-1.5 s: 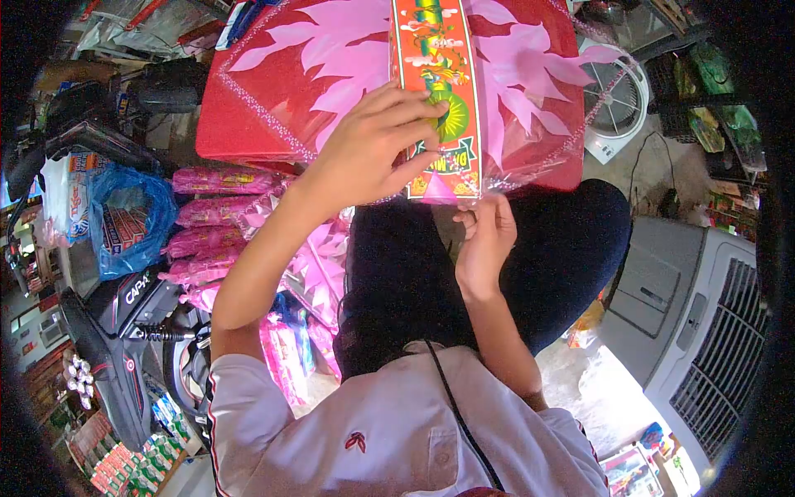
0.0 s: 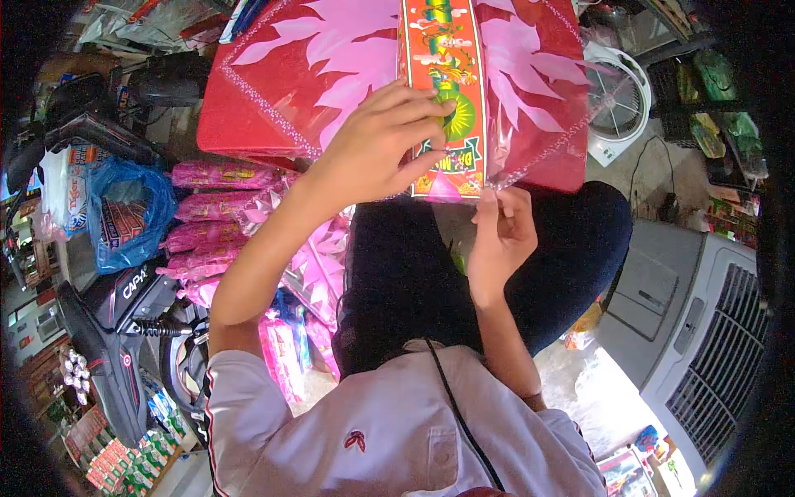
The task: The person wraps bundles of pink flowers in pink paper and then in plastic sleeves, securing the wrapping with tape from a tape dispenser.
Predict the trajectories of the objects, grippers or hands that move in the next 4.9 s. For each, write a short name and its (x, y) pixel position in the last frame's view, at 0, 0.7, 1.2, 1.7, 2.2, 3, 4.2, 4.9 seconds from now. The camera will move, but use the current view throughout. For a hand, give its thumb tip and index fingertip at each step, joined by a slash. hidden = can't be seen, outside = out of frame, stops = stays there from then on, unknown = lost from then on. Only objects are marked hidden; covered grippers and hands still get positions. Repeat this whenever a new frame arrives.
clear wrapping sheet with pink flower print: (420, 53) (422, 52) (422, 53) (421, 48) (415, 49) (422, 48) (425, 51) (437, 41)
left hand: (436, 155)/(435, 139) (436, 155)/(434, 140) (435, 155)/(435, 141) (438, 156)/(435, 141) (435, 153)/(434, 138) (438, 155)/(433, 141) (438, 154)/(434, 140) (449, 144)/(458, 112)
right hand: (485, 194)/(488, 194) (467, 195)/(477, 181) (466, 192)/(467, 180) (466, 178)/(470, 178) (460, 183)/(466, 181) (463, 180)/(466, 186) (459, 169)/(466, 171) (459, 168)/(451, 163)

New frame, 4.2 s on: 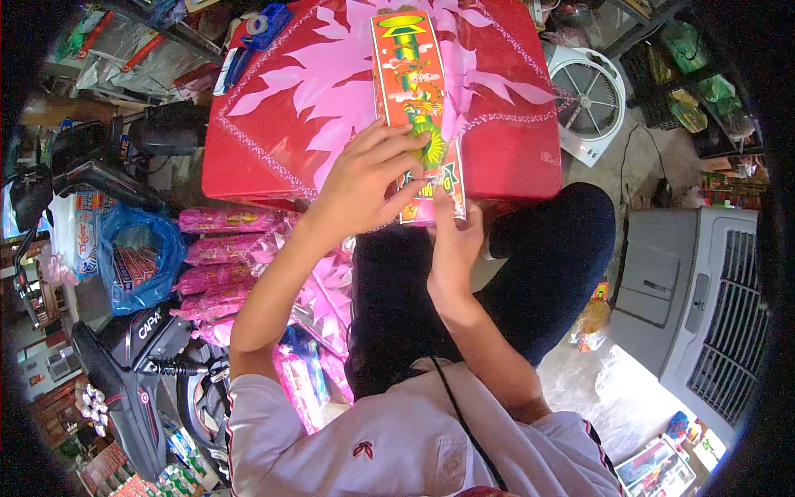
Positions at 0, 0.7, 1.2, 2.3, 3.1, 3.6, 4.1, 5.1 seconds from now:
long colorful printed package: (415, 102) (424, 96) (422, 95) (425, 105) (424, 103) (423, 104) (424, 103) (434, 100)
clear wrapping sheet with pink flower print: (397, 89) (406, 79) (417, 73) (392, 70) (386, 75) (398, 76) (407, 78) (416, 75)
left hand: (418, 183)/(413, 170) (426, 172)/(428, 143) (534, 112)/(531, 91) (275, 83)/(283, 89) (261, 86)/(254, 98) (385, 51)/(376, 71) (401, 39)/(396, 58) (418, 40)/(423, 44)
right hand: (440, 193)/(448, 194) (439, 192)/(433, 188) (439, 203)/(436, 200) (447, 195)/(439, 191) stops

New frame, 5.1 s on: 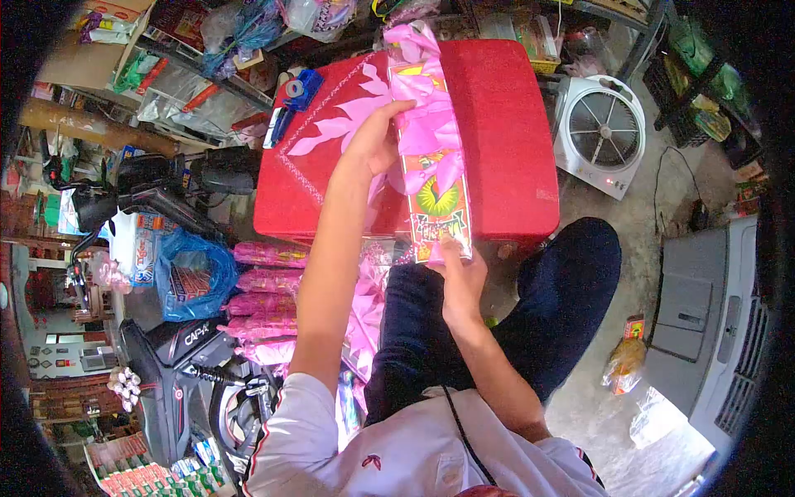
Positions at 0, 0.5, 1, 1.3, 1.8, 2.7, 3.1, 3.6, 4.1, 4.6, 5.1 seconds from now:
left hand: (412, 103)/(421, 104) (418, 99)/(430, 100) (430, 100)/(434, 106) (426, 99)/(433, 108) (421, 99)/(426, 113) (421, 139)/(415, 154) (424, 152)/(419, 167) (418, 152)/(425, 164) (415, 148)/(420, 165) (385, 163)/(384, 165) (409, 258)/(420, 267)

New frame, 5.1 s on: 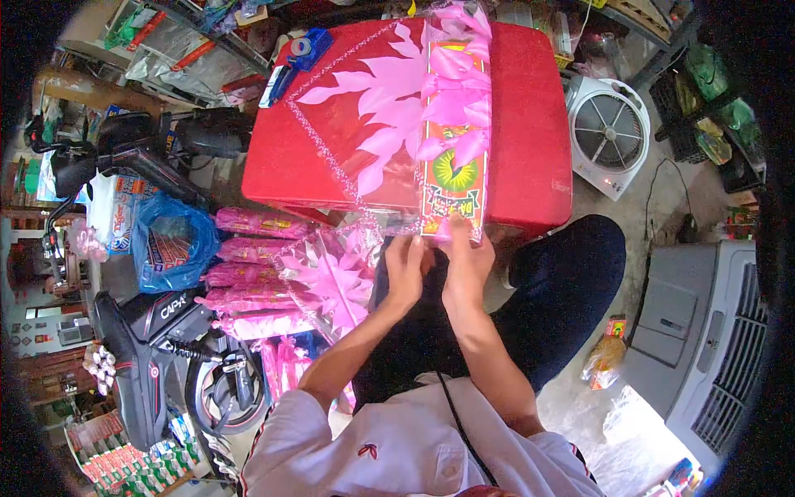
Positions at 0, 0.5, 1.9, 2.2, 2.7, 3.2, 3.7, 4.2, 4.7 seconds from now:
clear wrapping sheet with pink flower print: (429, 109) (429, 110) (429, 108) (430, 109) (430, 109) (428, 110) (414, 107) (418, 118) (439, 96)
left hand: (417, 235)/(425, 247) (412, 222)/(416, 232) (424, 229)/(421, 223) (429, 231)/(426, 215) (443, 245)/(443, 215) (437, 249)/(442, 217) stops
right hand: (457, 216)/(454, 212) (455, 215)/(454, 209) (455, 215)/(453, 212) (456, 215)/(452, 211) (455, 215)/(452, 212) (457, 218)/(453, 209) (466, 154)/(469, 144) (349, 89)/(372, 87) (396, 21)/(411, 47)

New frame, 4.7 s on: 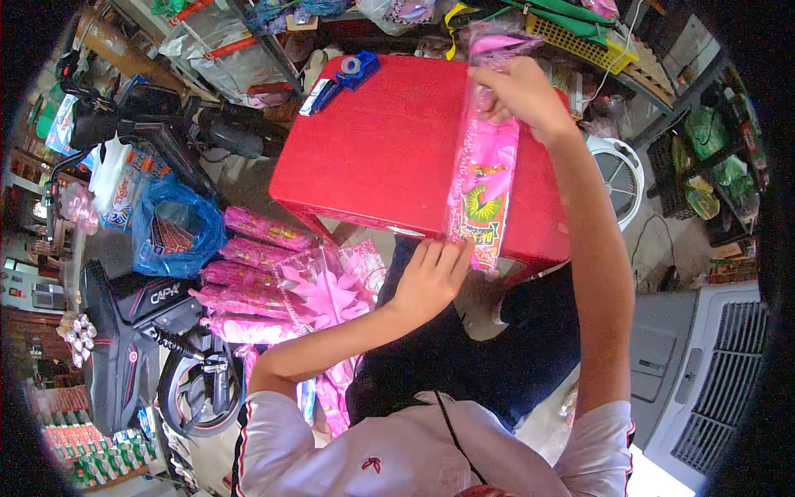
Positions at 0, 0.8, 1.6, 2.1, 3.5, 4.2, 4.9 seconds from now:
long colorful printed package: (489, 162) (504, 171) (528, 195) (530, 232) (526, 221) (524, 226) (529, 220)
clear wrapping sheet with pink flower print: (491, 139) (514, 148) (552, 179) (559, 223) (556, 207) (552, 216) (560, 208)
left hand: (461, 270)/(471, 241) (466, 273)/(473, 240) (469, 276)/(467, 241) (450, 289)/(455, 255) (448, 285)/(458, 251) stops
right hand: (473, 70)/(476, 94) (576, 170)/(561, 169) (586, 231)/(568, 214) (571, 285)/(558, 272) (499, 259)/(498, 247) (529, 282)/(525, 267) (620, 249)/(608, 251)

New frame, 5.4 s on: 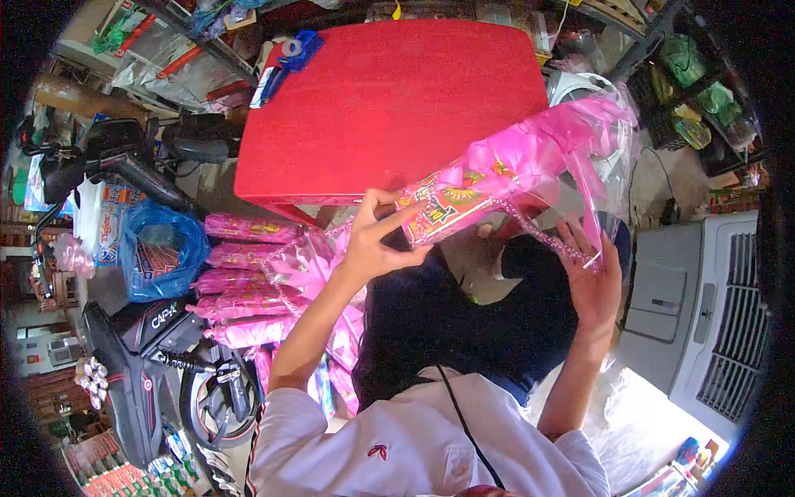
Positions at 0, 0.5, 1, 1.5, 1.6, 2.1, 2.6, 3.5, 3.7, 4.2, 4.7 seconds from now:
long colorful printed package: (493, 176) (496, 178) (471, 193) (460, 191) (461, 187) (451, 173) (454, 172) (467, 187) (473, 185) (507, 182) (489, 187)
clear wrapping sheet with pink flower print: (530, 162) (532, 169) (506, 185) (485, 176) (485, 169) (470, 153) (468, 153) (484, 173) (490, 171) (523, 167) (496, 162)
left hand: (423, 243)/(422, 204) (411, 235)/(409, 195) (371, 233)/(376, 224) (356, 237)/(377, 232) (359, 243)/(386, 240) (366, 256)/(402, 251) (367, 260)/(409, 255) (370, 246)/(405, 242) (371, 243)/(404, 236) (394, 250)/(416, 239) (416, 231)/(444, 200)
right hand: (609, 236)/(584, 215) (612, 244)/(593, 231) (567, 231)/(542, 204) (547, 209)/(531, 192) (545, 197)/(528, 183) (528, 156)/(511, 154) (515, 149)/(500, 148) (530, 172)/(516, 172) (534, 175)/(520, 177) (555, 183)/(545, 186) (520, 208)/(516, 212)

